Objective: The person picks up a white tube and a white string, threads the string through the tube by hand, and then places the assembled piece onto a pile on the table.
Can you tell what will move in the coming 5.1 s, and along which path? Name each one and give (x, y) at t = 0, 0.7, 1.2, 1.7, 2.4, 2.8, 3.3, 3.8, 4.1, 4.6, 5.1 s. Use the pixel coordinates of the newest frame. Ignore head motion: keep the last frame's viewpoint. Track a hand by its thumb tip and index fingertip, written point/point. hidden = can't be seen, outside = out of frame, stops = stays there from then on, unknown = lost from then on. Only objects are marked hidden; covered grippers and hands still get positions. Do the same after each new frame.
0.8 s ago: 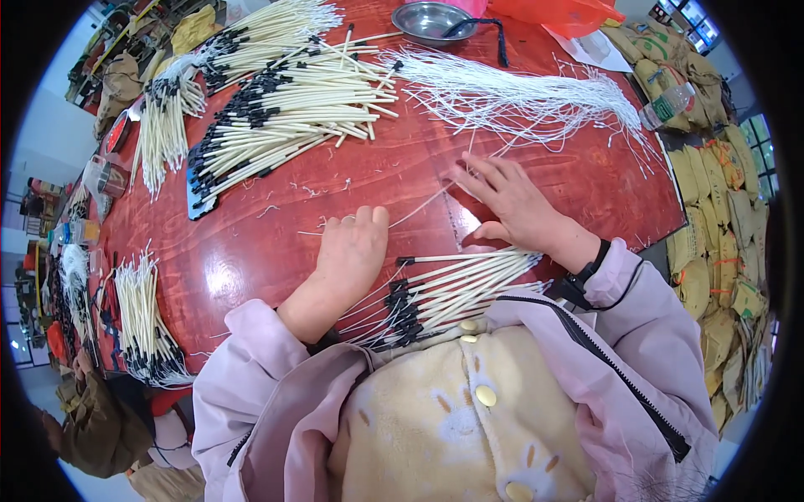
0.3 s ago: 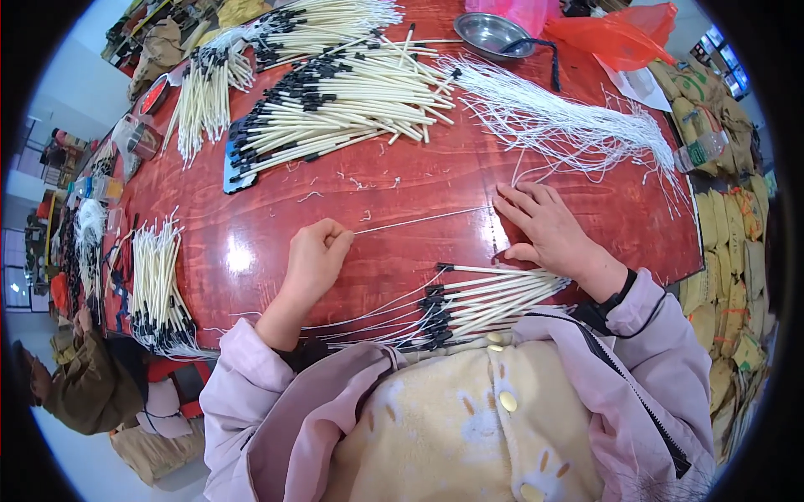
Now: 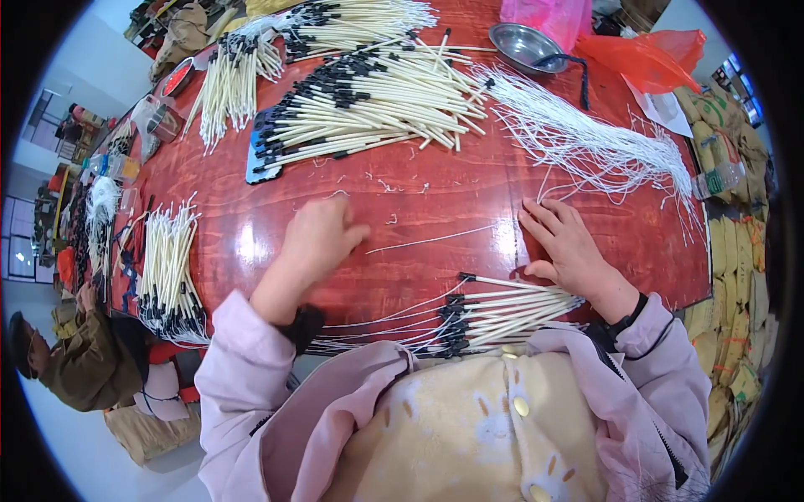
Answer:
white string: (450, 236) (450, 235) (449, 230) (443, 233) (445, 232) (469, 223) (517, 217) (524, 181) (358, 272) (396, 312) (396, 312)
white tube with black tip: hidden hidden (293, 269) (298, 282) (301, 278) (351, 247) (462, 231) (437, 235) (479, 270) (510, 282) (510, 282)
white string: hidden hidden hidden hidden hidden hidden hidden hidden (532, 197) (532, 197) (501, 190)
left hand: (362, 226)/(346, 218) (410, 125)/(426, 114) (348, 243)/(348, 235) (349, 260)/(351, 253) (352, 254)/(354, 246) (406, 240)/(407, 232) (450, 227)/(447, 205) (378, 223)/(371, 221) (219, 257)/(221, 261) (406, 244)/(405, 223) (519, 232)/(522, 220)
right hand: (522, 276)/(524, 213) (520, 269)/(525, 213) (522, 259)/(526, 208) (520, 262)/(526, 212) (518, 266)/(526, 212) (522, 268)/(529, 212) (517, 253)/(519, 201) (492, 230)/(491, 224) (535, 254)/(541, 256) (549, 253)/(547, 217) (544, 270)/(548, 224)

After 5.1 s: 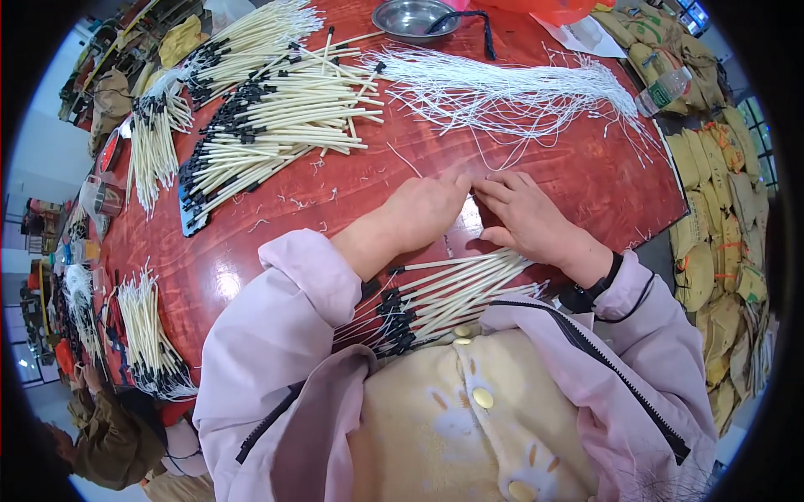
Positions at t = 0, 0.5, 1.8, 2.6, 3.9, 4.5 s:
white string: (415, 169) (411, 206) (384, 227) (384, 225) (404, 256) (396, 254)
white tube with black tip: hidden hidden hidden (252, 295) (274, 277) (270, 282)
left hand: (449, 205)/(450, 193) (347, 227)/(345, 230) (307, 161)/(307, 154) (249, 298)/(251, 290) (274, 283)/(275, 269) (329, 265)/(325, 256)

